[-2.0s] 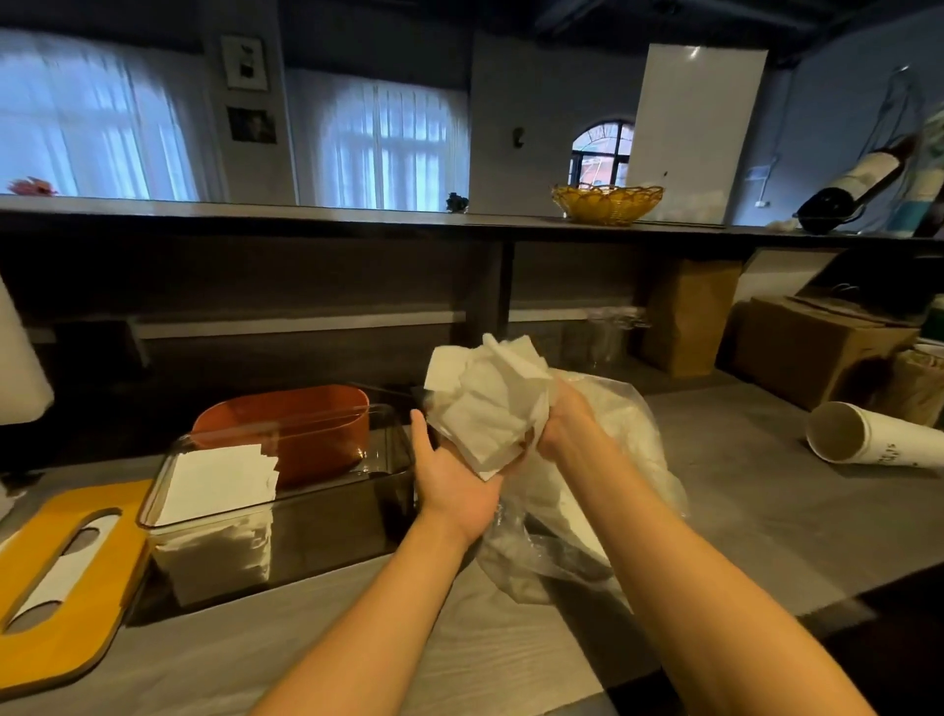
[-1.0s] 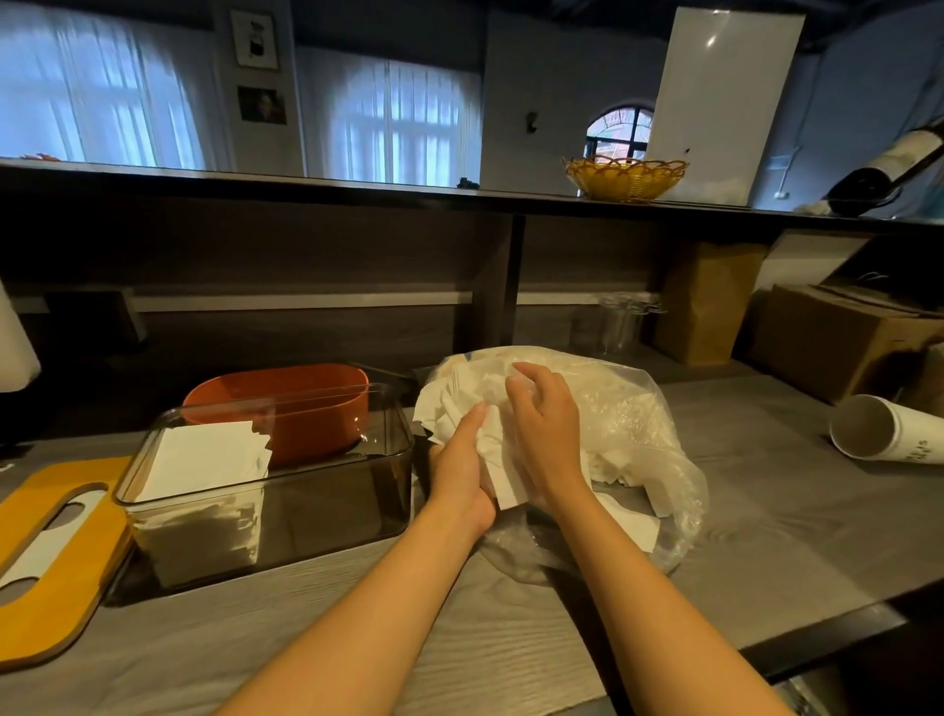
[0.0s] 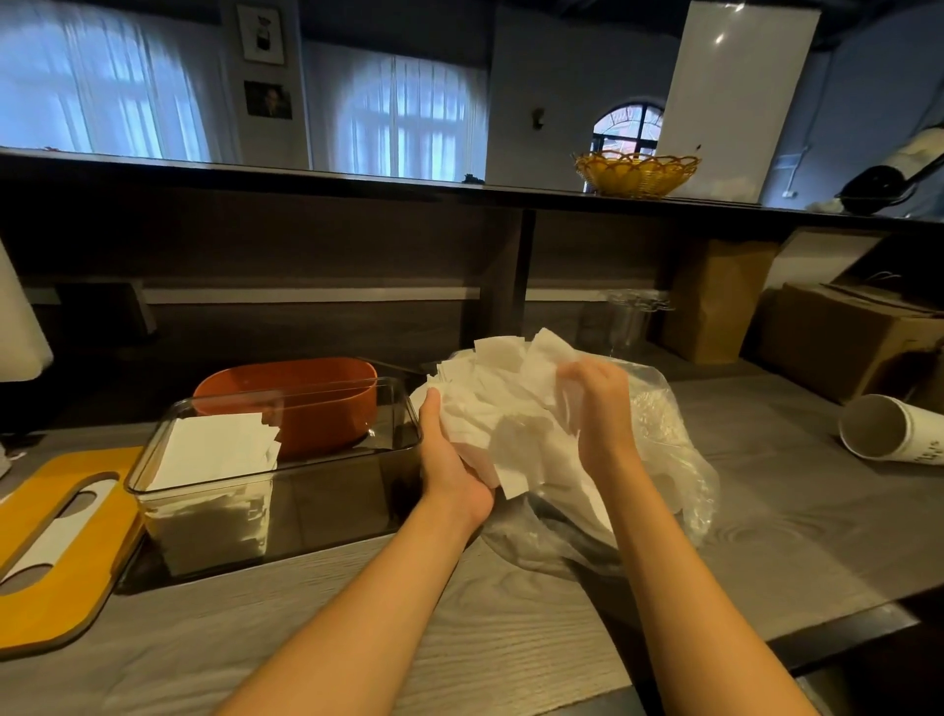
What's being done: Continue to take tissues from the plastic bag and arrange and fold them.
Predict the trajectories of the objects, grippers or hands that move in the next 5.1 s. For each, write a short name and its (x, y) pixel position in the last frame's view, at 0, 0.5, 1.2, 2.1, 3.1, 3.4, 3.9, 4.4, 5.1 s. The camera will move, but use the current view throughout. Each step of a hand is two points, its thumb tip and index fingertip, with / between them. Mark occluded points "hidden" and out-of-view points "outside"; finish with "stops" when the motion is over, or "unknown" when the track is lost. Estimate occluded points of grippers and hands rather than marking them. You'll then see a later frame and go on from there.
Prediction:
bunch of white tissues: (494, 410) (485, 409) (503, 410) (486, 416) (488, 431) (489, 431) (490, 432) (499, 423) (482, 419)
left hand: (436, 389)/(473, 385) (439, 385)/(488, 378) (493, 432)/(478, 415) (500, 421)/(479, 412) (447, 398)/(491, 387) (455, 397)/(499, 388) (455, 397)/(498, 387) (498, 407)/(503, 407) (486, 415)/(503, 412)
right hand: (555, 366)/(555, 390) (503, 400)/(509, 422) (567, 367)/(574, 346) (544, 374)/(533, 367) (492, 395)/(470, 373) (484, 397)/(483, 384) (500, 394)/(493, 367) (541, 356)/(540, 335) (528, 448)/(500, 417)

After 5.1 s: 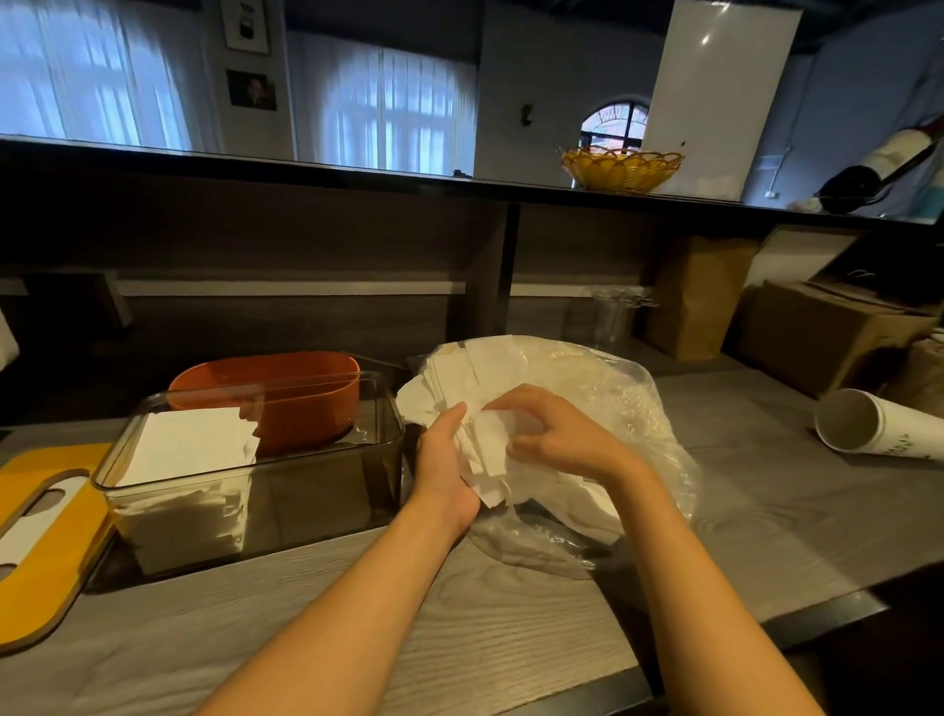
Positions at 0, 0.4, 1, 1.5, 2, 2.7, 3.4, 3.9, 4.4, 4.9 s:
bunch of white tissues: (465, 413) (465, 414) (463, 412) (466, 386) (467, 404) (479, 412) (454, 405) (445, 395) (458, 410) (465, 413)
left hand: (469, 409)/(486, 406) (466, 418)/(465, 409) (459, 396)/(464, 393) (470, 395)/(458, 378) (483, 414)/(475, 390) (489, 420)/(491, 401) (474, 412)/(454, 390) (472, 405)/(460, 382) (469, 419)/(461, 406) (446, 392)/(468, 392)
right hand: (510, 441)/(483, 411) (511, 433)/(507, 419) (538, 384)/(539, 379) (545, 381)/(540, 375) (527, 380)/(554, 366) (633, 329)/(625, 326) (519, 374)/(548, 372) (490, 383)/(493, 387) (540, 372)/(541, 362) (510, 390)/(505, 381)

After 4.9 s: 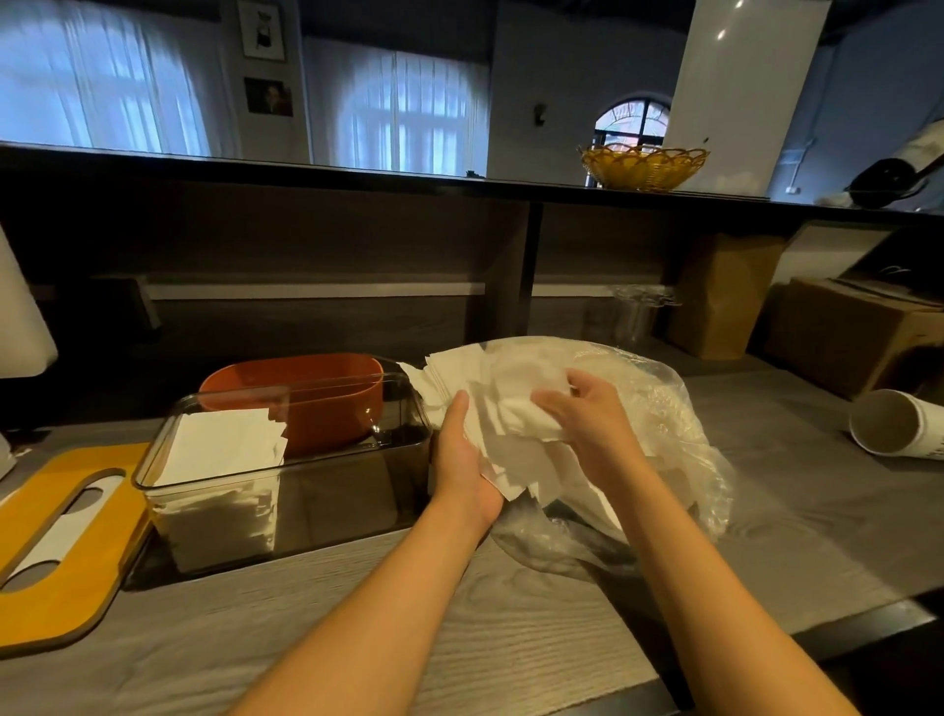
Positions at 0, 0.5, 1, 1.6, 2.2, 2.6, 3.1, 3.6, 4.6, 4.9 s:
bunch of white tissues: (490, 413) (485, 408) (494, 416) (491, 420) (487, 411) (483, 417) (486, 419) (492, 419) (535, 423) (551, 430)
left hand: (471, 392)/(492, 393) (481, 399)/(500, 391) (468, 399)/(497, 395) (498, 400)/(501, 396) (469, 397)/(487, 391) (478, 406)/(478, 406) (475, 391)/(486, 393) (466, 392)/(484, 402) (526, 416)/(532, 403) (552, 443)/(546, 421)
right hand: (535, 390)/(530, 381) (513, 399)/(505, 394) (554, 377)/(549, 384) (514, 396)/(497, 377) (533, 428)/(523, 420) (586, 359)/(576, 358) (509, 392)/(519, 422) (513, 389)/(510, 401) (586, 335)/(548, 352) (565, 363)/(564, 360)

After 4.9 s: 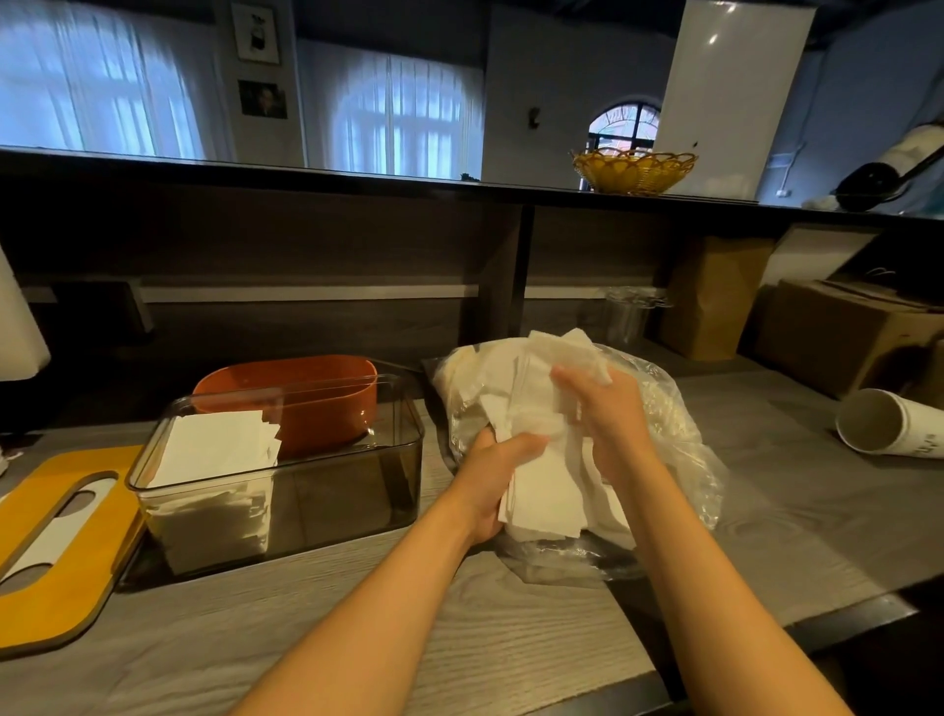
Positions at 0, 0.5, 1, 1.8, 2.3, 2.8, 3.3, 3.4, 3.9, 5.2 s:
bunch of white tissues: (543, 431) (514, 415) (502, 428) (488, 422) (489, 424) (513, 431) (520, 440) (516, 437) (507, 435) (505, 433)
left hand: (544, 443)/(539, 422) (435, 388)/(484, 389) (476, 406)/(481, 398) (457, 399)/(458, 402) (461, 398)/(469, 392) (476, 409)/(493, 407) (517, 429)/(502, 416) (508, 424)/(492, 415) (504, 425)/(488, 417) (503, 441)/(494, 409)
right hand: (556, 365)/(556, 361) (546, 367)/(548, 358) (529, 385)/(531, 381) (513, 383)/(527, 396) (533, 398)/(535, 398) (587, 349)/(587, 338) (556, 378)/(564, 370) (577, 369)/(589, 360) (535, 374)/(535, 364) (515, 410)/(518, 402)

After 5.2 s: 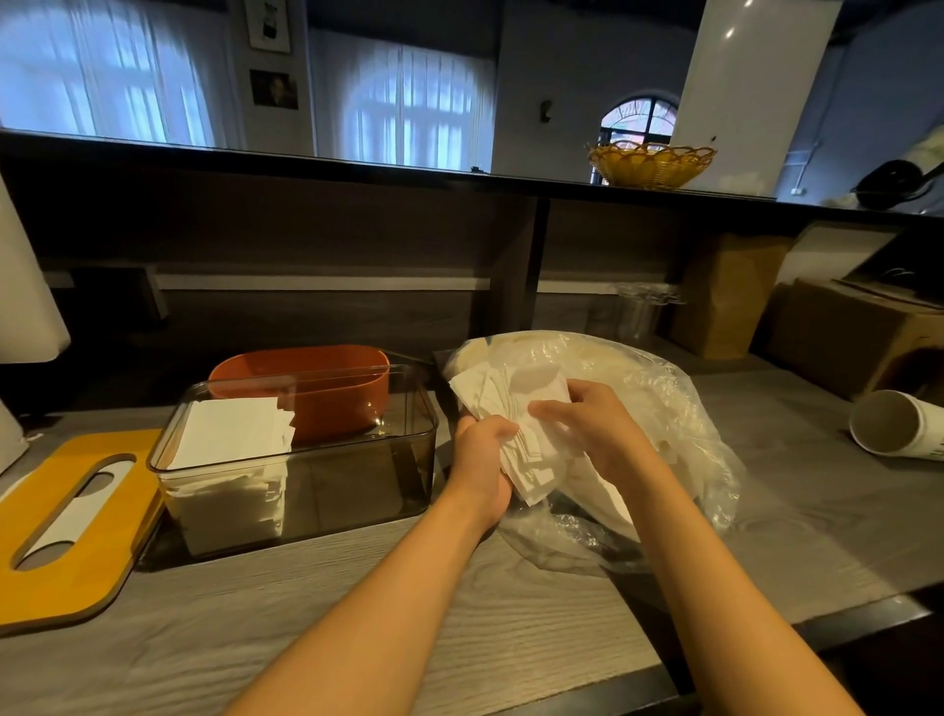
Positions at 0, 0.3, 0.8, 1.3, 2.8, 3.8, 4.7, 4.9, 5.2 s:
bunch of white tissues: (516, 425) (519, 423) (508, 418) (515, 425) (530, 432) (507, 416) (526, 407) (519, 417) (528, 396)
left hand: (514, 433)/(505, 402) (507, 430)/(498, 397) (515, 400)/(491, 392) (510, 403)/(513, 391) (523, 435)/(532, 407) (486, 384)/(483, 388) (476, 388)/(478, 390) (472, 384)/(480, 393) (465, 391)/(479, 391)
right hand: (527, 403)/(530, 395) (549, 396)/(546, 388) (532, 399)/(532, 397) (536, 383)/(536, 392) (539, 389)/(545, 396) (512, 397)/(512, 398) (556, 387)/(546, 372) (538, 403)/(529, 389) (567, 376)/(558, 359)

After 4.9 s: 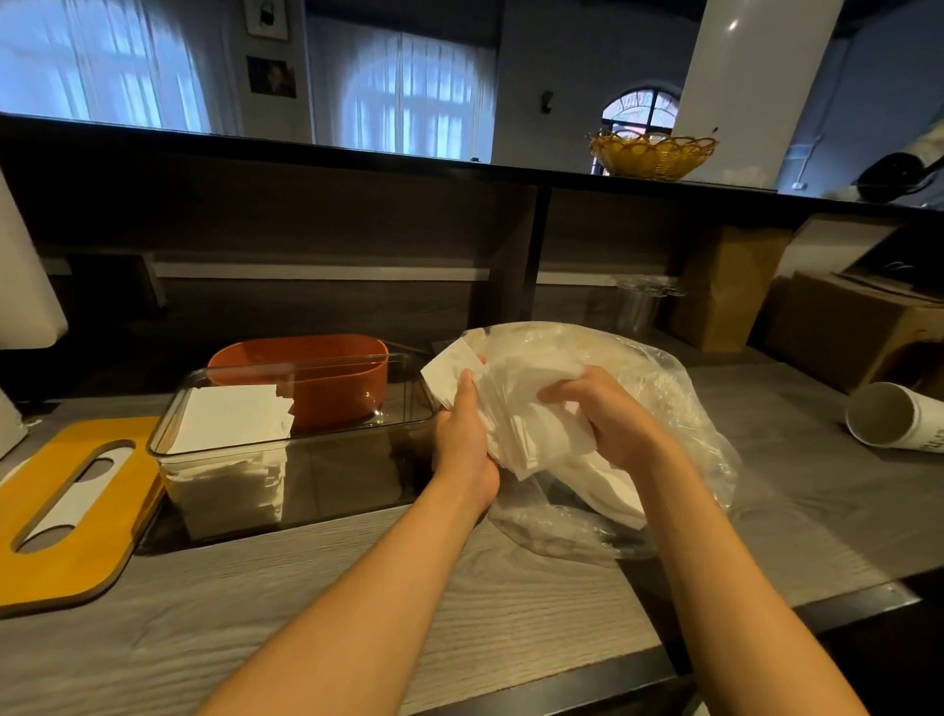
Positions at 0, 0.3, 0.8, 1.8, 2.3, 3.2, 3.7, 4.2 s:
bunch of white tissues: (516, 406) (525, 385) (528, 394) (537, 412) (541, 373) (518, 380) (556, 370) (526, 398)
left hand: (470, 373)/(478, 382) (462, 380)/(477, 381) (489, 371)/(508, 370) (503, 372)/(547, 382) (476, 373)/(496, 374) (513, 378)/(523, 367) (509, 392)/(505, 377) (483, 373)/(499, 367)
right hand: (536, 392)/(527, 378) (565, 365)/(555, 348) (562, 374)/(553, 370) (572, 377)/(567, 377) (561, 355)/(555, 344) (509, 357)/(520, 359) (578, 356)/(570, 342) (543, 388)/(538, 370)

